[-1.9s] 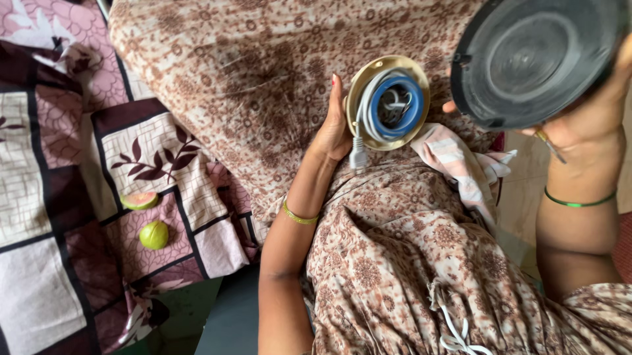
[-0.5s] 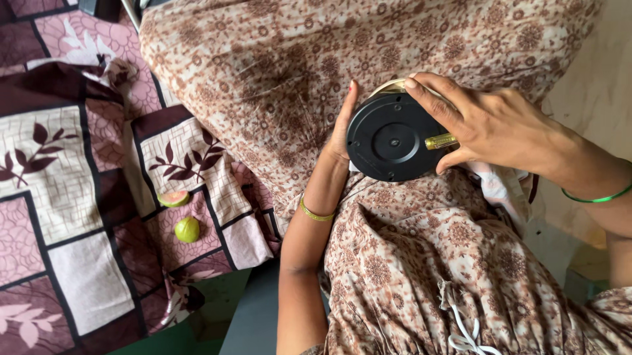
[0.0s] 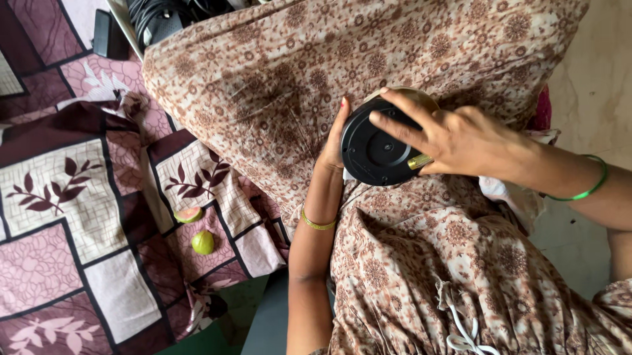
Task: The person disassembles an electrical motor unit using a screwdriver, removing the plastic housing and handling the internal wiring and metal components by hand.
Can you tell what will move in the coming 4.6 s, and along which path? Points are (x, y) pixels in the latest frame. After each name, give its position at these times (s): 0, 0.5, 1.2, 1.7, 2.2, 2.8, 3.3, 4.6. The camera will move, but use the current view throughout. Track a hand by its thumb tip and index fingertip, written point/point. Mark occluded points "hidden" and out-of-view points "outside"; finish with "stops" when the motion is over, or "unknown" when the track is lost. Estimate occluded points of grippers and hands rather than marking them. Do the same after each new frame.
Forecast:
black round plastic cover: (385, 144) (413, 109) (414, 86) (418, 71) (423, 65) (421, 72) (428, 70) (385, 141)
cream cord reel with white cord and plug: (410, 97) (372, 121) (383, 95) (379, 85) (382, 80) (385, 81) (378, 83) (382, 91)
yellow-handled screwdriver: (420, 161) (452, 135) (459, 123) (460, 117) (466, 113) (462, 121) (462, 116) (440, 140)
left hand: (343, 99)/(379, 104) (338, 89)/(384, 87) (345, 72)/(394, 56) (338, 72)/(392, 51) (416, 136)/(393, 51) (401, 140)/(387, 54) (414, 112)/(394, 46) (356, 136)/(345, 109)
right hand: (418, 179)/(373, 122) (436, 156)/(426, 67) (432, 150)/(433, 42) (425, 142)/(448, 34) (429, 140)/(452, 25) (424, 143)/(454, 31) (426, 139)/(455, 37) (409, 145)/(413, 113)

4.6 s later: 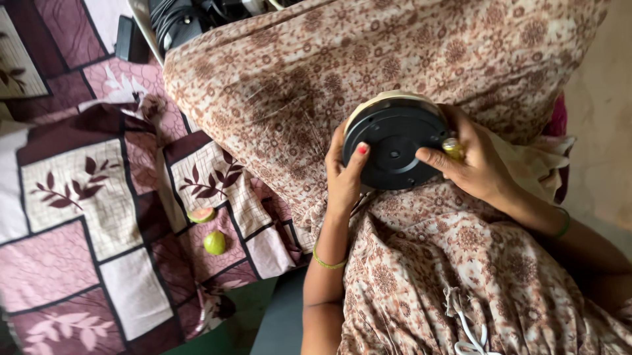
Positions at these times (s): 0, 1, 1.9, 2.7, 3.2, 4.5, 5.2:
black round plastic cover: (396, 148) (355, 162) (349, 166) (321, 172) (325, 172) (362, 203) (361, 206)
cream cord reel with white cord and plug: (393, 99) (367, 120) (358, 127) (349, 172) (346, 179) (387, 224) (388, 224)
yellow-handled screwdriver: (453, 148) (422, 165) (409, 163) (395, 166) hidden (414, 153) (407, 164)
left hand: (366, 144)/(357, 116) (316, 153)/(316, 138) (341, 169)/(319, 145) (305, 171)/(318, 163) (309, 168)/(321, 165) (355, 182)/(368, 188) (356, 183)/(369, 189)
right hand: (420, 153)/(426, 119) (397, 176)/(397, 137) (390, 176)/(377, 151) (370, 202)/(371, 143) (368, 210)/(380, 122) (396, 191)/(382, 181) (410, 228)/(386, 190)

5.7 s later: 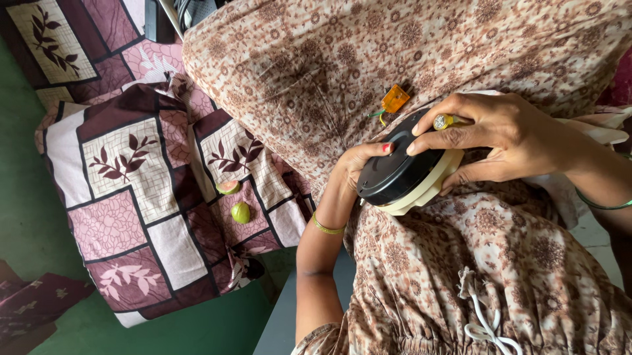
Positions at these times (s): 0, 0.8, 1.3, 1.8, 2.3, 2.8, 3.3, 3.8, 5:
black round plastic cover: (399, 160) (321, 158) (313, 175) (305, 202) (306, 212) (317, 199) (302, 204) stops
cream cord reel with white cord and plug: (427, 184) (353, 138) (324, 155) (312, 176) stops
yellow-handled screwdriver: (446, 122) (386, 125) (347, 162) (349, 172) (351, 181) (354, 191) (347, 201) (352, 200) (355, 206)
left hand: (390, 147)/(412, 145) (309, 164)/(307, 140) (306, 184)/(306, 153) (300, 164)/(304, 151) (297, 160)/(299, 154) (304, 176)/(302, 151) (298, 148)/(306, 151) (293, 147)/(303, 149) (301, 148)/(308, 145)
right hand: (447, 189)/(414, 153) (372, 143)/(349, 121) (329, 197)/(347, 152) (332, 232)/(334, 175) (337, 234)/(338, 188) (336, 224)/(343, 176) (330, 236)/(319, 168) (329, 234)/(325, 165) (337, 232)/(326, 179)

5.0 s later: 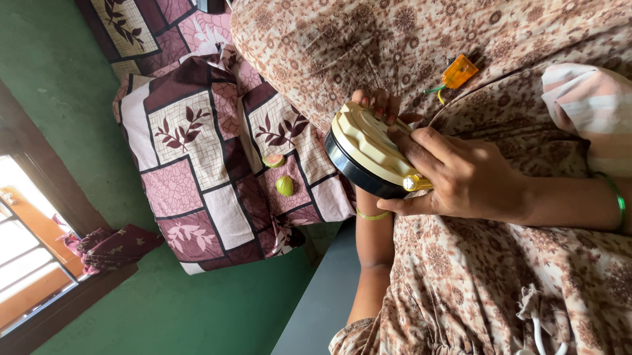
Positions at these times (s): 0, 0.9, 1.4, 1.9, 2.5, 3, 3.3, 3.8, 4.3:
black round plastic cover: (360, 175) (362, 183) (404, 97) (473, 20) (457, 45) (459, 49) (471, 15) outside outside
cream cord reel with white cord and plug: (373, 145) (375, 149) (402, 67) outside outside outside outside outside outside
yellow-handled screwdriver: (418, 183) (410, 189) (460, 85) outside (508, 38) (508, 43) outside outside outside
left hand: (356, 110)/(365, 107) (349, 131)/(350, 124) (403, 82)/(374, 50) (461, 42)/outside (465, 31)/outside (471, 28)/outside (472, 16)/outside outside outside
right hand: (392, 209)/(387, 151) (401, 208)/(396, 143) (426, 115)/(430, 47) (481, 42)/outside (478, 63)/(490, 2) (486, 60)/(490, 9) (470, 25)/outside (501, 63)/outside (512, 49)/outside

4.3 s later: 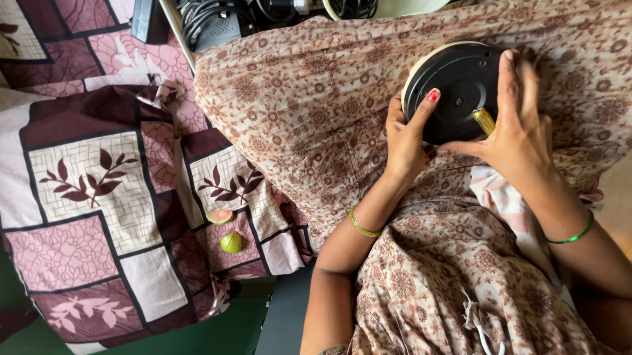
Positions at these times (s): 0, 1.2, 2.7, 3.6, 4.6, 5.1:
black round plastic cover: (456, 96) (464, 89) (470, 90) (471, 92) (385, 180) (363, 217)
cream cord reel with white cord and plug: (423, 67) (424, 68) (429, 72) (427, 75) (391, 157) (392, 189)
yellow-handled screwdriver: (484, 121) (472, 118) (471, 122) (440, 120) hidden hidden
left hand: (431, 96)/(421, 85) (435, 101)/(423, 89) (449, 100)/(429, 86) (443, 102)/(427, 90) (345, 151)/(353, 120) (365, 154)/(375, 146)
right hand: (444, 152)/(512, 52) (453, 134)/(480, 97) (456, 135)/(489, 118) (453, 127)/(445, 122) (420, 212)/(461, 151) (401, 250)/(426, 203)

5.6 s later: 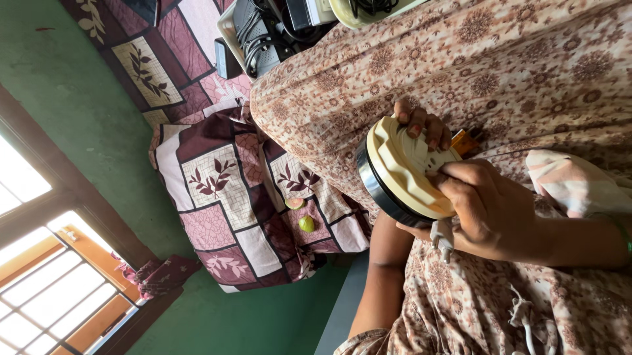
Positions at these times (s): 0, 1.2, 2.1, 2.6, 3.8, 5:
black round plastic cover: (385, 197) (434, 110) (411, 99) (411, 97) (465, 59) (475, 47)
cream cord reel with white cord and plug: (413, 168) (438, 65) (458, 52) (457, 57) (426, 16) (428, 26)
yellow-handled screwdriver: hidden hidden (531, 97) (560, 87) (564, 85) (445, 71)
left hand: (389, 140)/(402, 120) (410, 110)/(394, 74) (391, 93)/(396, 78) (388, 94)/(391, 81) (447, 66)/(434, 39) (463, 60)/(445, 34)
right hand: (416, 221)/(447, 187) (459, 109)/(480, 51) (490, 90)/(511, 63) (517, 73)/(540, 41) (516, 86)/(540, 95) (456, 102)/(466, 90)

